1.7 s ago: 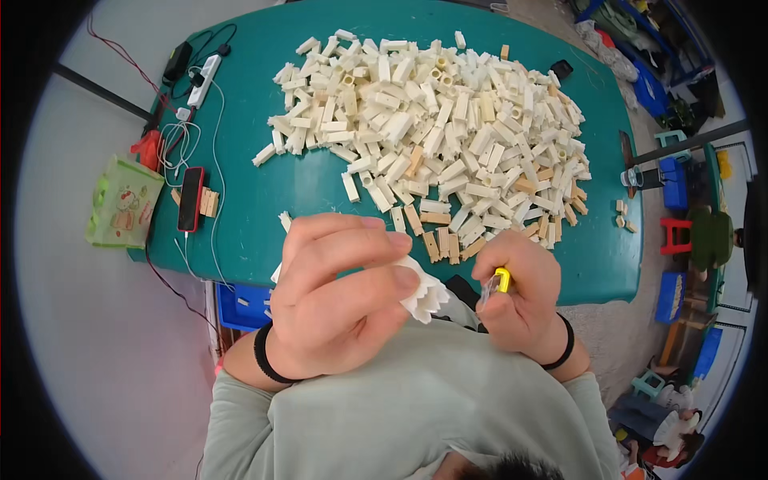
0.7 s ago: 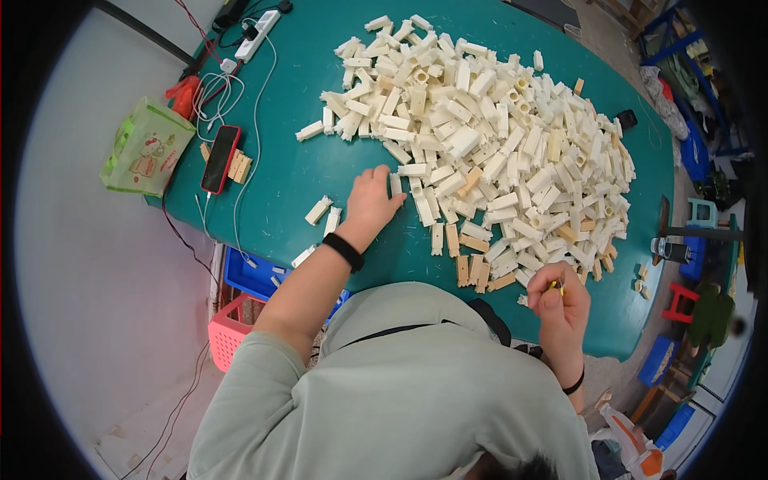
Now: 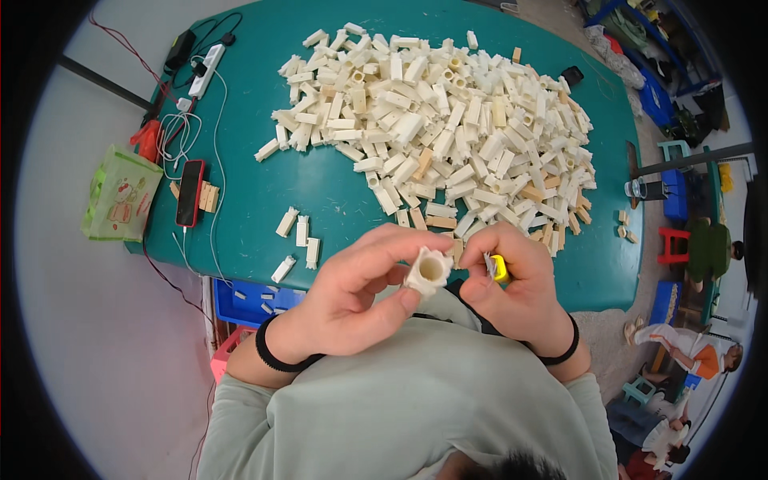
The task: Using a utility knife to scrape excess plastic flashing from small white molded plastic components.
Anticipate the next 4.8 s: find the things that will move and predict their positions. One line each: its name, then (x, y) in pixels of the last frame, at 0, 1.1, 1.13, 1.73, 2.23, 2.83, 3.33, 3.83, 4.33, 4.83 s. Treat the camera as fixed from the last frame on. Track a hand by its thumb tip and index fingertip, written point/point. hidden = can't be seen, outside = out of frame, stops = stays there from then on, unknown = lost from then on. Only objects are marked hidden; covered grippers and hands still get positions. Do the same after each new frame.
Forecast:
yellow utility knife: (497, 268) (522, 275) (522, 275) (522, 282) (513, 287) (519, 274) (511, 290) (501, 297) (501, 306) (498, 304)
white molded plastic piece: (427, 272) (463, 292) (462, 291) (471, 301) (472, 325) (474, 325) (461, 282) (476, 297) (462, 304) (459, 303)
left hand: (415, 302)/(440, 240) (453, 312)/(475, 230) (454, 309)/(474, 226) (457, 316)/(482, 234) (455, 327)/(472, 248) (460, 332)/(466, 251) (450, 309)/(460, 228) (446, 318)/(474, 260) (449, 314)/(434, 285) (442, 305)/(427, 295)
right hand: (454, 287)/(469, 263) (474, 293)/(490, 274) (474, 291)/(490, 272) (474, 303)/(492, 276) (477, 306)/(505, 281) (476, 289)/(517, 264) (493, 311)/(501, 284) (468, 324)/(485, 291) (470, 338)/(489, 299) (465, 338)/(486, 302)

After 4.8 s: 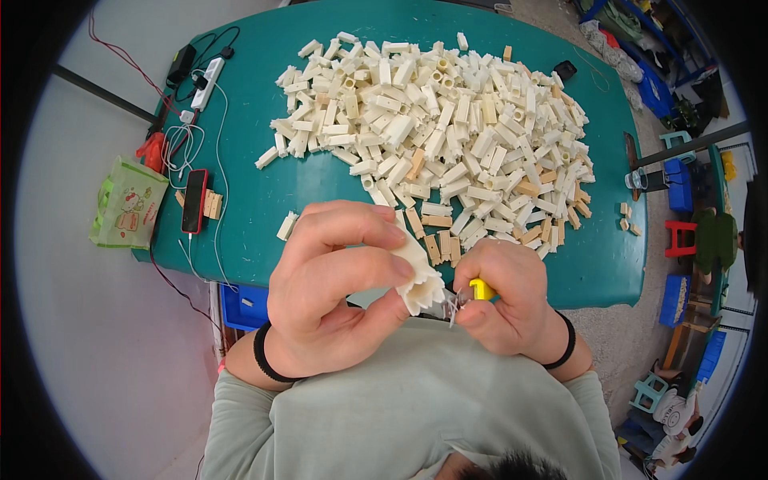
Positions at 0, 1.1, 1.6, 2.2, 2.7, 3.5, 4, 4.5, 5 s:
yellow utility knife: (478, 289) (510, 280) (504, 238) (490, 232) (497, 244) (451, 259) (456, 267) (474, 235) (478, 252)
white molded plastic piece: (416, 276) (415, 256) (438, 261) (403, 244) (404, 255) (369, 250) (379, 268) (396, 277) (407, 277)
left hand: (419, 290)/(393, 273) (400, 271)/(410, 263) (440, 288)/(436, 248) (404, 255)/(396, 210) (390, 271)/(404, 232) (399, 267)/(357, 223) (406, 286)/(374, 243) (421, 312)/(414, 266) (417, 293)/(417, 252)
right hand: (442, 322)/(468, 289) (449, 282)/(456, 260) (462, 239)/(467, 241) (439, 252)/(449, 215) (435, 266)/(431, 231) (419, 275)/(439, 258) (421, 286)/(448, 268) (449, 248)/(466, 246) (431, 275)/(451, 255)

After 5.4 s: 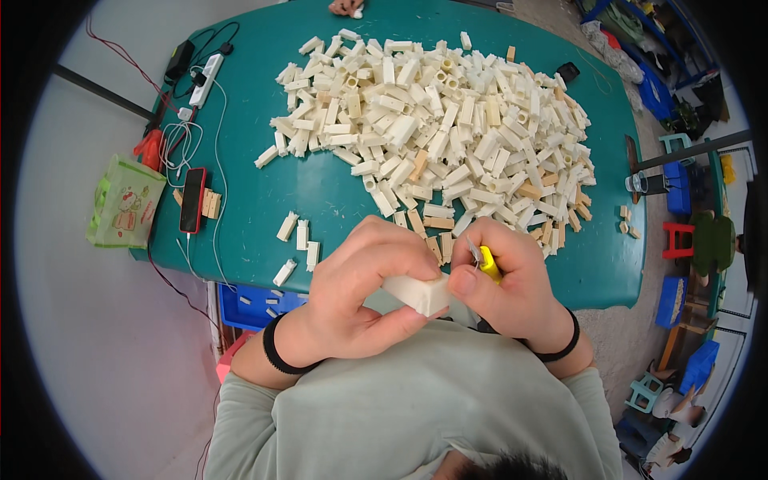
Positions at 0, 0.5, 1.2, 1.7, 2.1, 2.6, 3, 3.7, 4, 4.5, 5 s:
yellow utility knife: (486, 262) (472, 262) (470, 286) (472, 280) (475, 269) (477, 214) (442, 249) (455, 217) (454, 220) (458, 215) (451, 223)
white molded plastic piece: (312, 256) (312, 256) (312, 256) (312, 256) (312, 256) (312, 256) (312, 256) (312, 256) (308, 246) (301, 231) hidden
white molded plastic piece: (418, 292) (388, 279) (388, 278) (389, 275) (395, 280) (400, 277) (404, 260) (357, 229) (328, 250) (314, 224) (258, 283)
white molded plastic piece: (287, 226) (287, 226) (287, 226) (287, 226) (287, 226) (287, 226) (287, 226) (287, 226) (287, 226) (285, 225) (241, 289)
left hand: (426, 304)/(430, 269) (427, 299)/(405, 243) (414, 297)/(387, 251) (415, 295)/(393, 248) (418, 301)/(403, 259) (420, 310)/(414, 266) (419, 274)/(411, 249) (370, 233)/(368, 219) (332, 240)/(326, 232) (320, 240)/(305, 220) (264, 299)/(249, 284)
right hand: (441, 284)/(460, 263) (451, 279)/(461, 265) (435, 306)/(460, 287) (436, 302)/(469, 281) (439, 290)/(476, 270) (453, 227)/(480, 230) (416, 260)/(424, 259) (433, 228)/(442, 234) (432, 230)/(443, 238) (436, 226)/(449, 232) (432, 233)/(442, 238)

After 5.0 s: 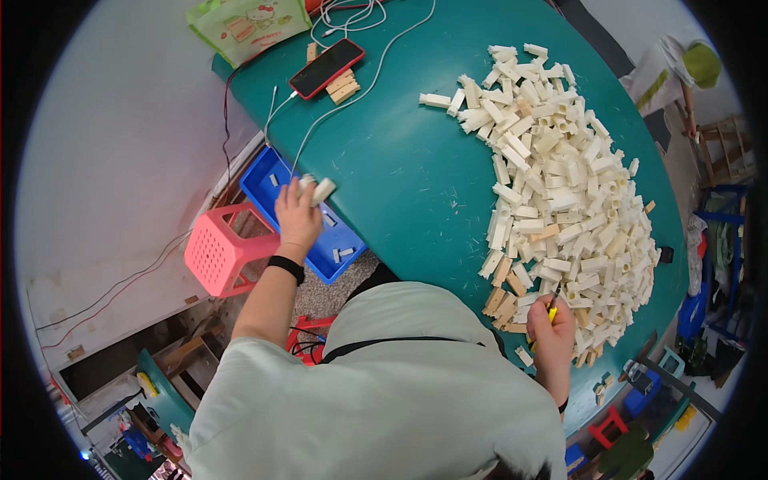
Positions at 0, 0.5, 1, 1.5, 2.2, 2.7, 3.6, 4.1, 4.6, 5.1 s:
yellow utility knife: (552, 311) (552, 314) (563, 307) (556, 306) (538, 308) (553, 356) (569, 406) (573, 377) (569, 364) (565, 369)
white molded plastic piece: (434, 101) (434, 101) (425, 98) (453, 125) hidden hidden hidden hidden hidden hidden
white molded plastic piece: hidden hidden hidden hidden hidden hidden (533, 394) (534, 361) (547, 371) (529, 382)
left hand: (315, 209)/(314, 186) (404, 144)/(406, 128) (478, 112)/(470, 98) (497, 195)/(485, 174) (428, 190)/(421, 180) (489, 250)/(504, 238) (525, 405)/(582, 350) (528, 370)/(579, 322) (540, 374)/(581, 332) (528, 384)/(566, 343)
right hand: (534, 305)/(535, 313) (534, 309)/(534, 318) (548, 301)/(545, 308) (541, 298)/(540, 307) (534, 303)/(528, 307) (542, 344)/(541, 340) (536, 398)/(560, 380) (549, 372)/(566, 358) (547, 355)/(566, 362) (543, 359)/(563, 367)

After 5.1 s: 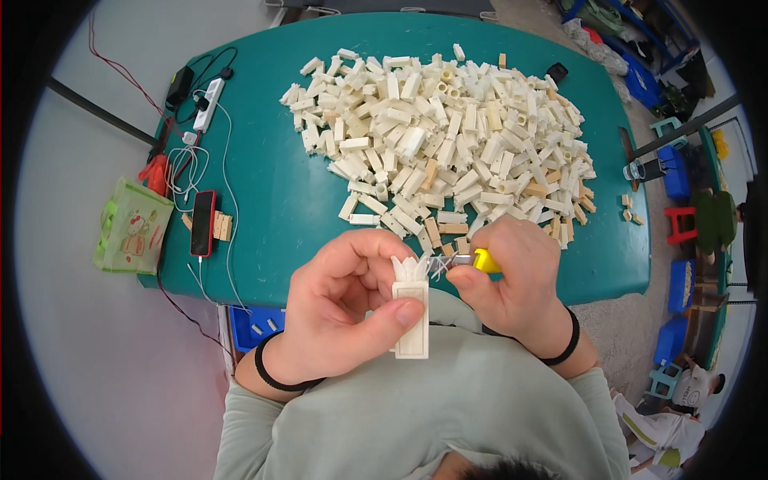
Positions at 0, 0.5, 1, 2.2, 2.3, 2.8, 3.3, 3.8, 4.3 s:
yellow utility knife: (481, 259) (498, 280) (509, 273) (464, 300) (464, 300) (466, 292) (469, 290) stops
white molded plastic piece: (410, 308) (413, 298) (423, 303) (395, 286) (394, 286) (399, 281) (395, 286) (402, 287) (406, 293)
left hand: (415, 311)/(407, 251) (422, 314)/(414, 269) (433, 334)/(427, 262) (384, 289)/(394, 250) (382, 288)/(394, 250) (377, 281)/(389, 252) (388, 285)/(392, 248) (394, 287)/(400, 250) (381, 279)/(402, 250)
right hand: (441, 275)/(482, 259) (439, 302)/(450, 268) (460, 280)/(464, 269) (429, 326)/(447, 298) (429, 326)/(448, 299) (430, 317)/(457, 295) (433, 316)/(460, 291) (434, 313)/(461, 290) (432, 309)/(457, 287)

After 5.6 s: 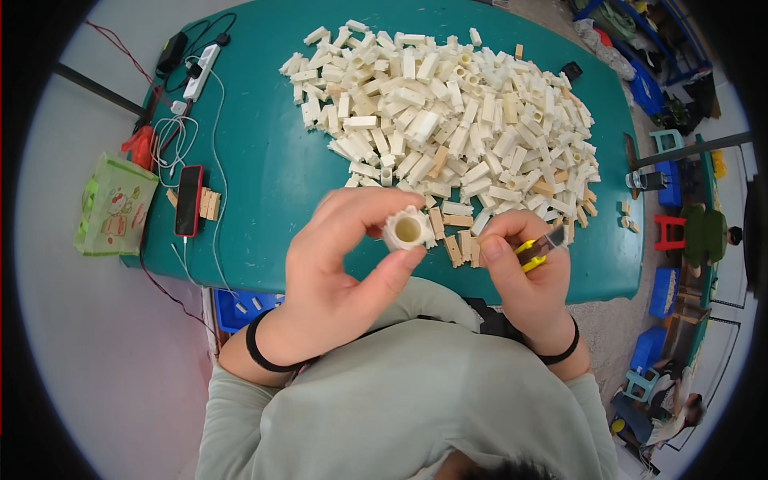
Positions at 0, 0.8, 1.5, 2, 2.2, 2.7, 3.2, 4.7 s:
yellow utility knife: (535, 251) (496, 275) (478, 279) (477, 282) (478, 282) (490, 238) (483, 286) (491, 261)
white molded plastic piece: (408, 230) (414, 254) (398, 270) (402, 276) (404, 278) (440, 319) (405, 273) (429, 287)
left hand: (412, 256)/(416, 207) (427, 283)/(434, 227) (425, 287)/(395, 244) unknown
right hand: (483, 248)/(486, 238) (452, 289)/(457, 256) (448, 295)/(470, 282) (447, 298)/(474, 289) (446, 297)/(474, 287) (459, 255)/(484, 259) (451, 301)/(479, 290) (457, 280)/(476, 275)

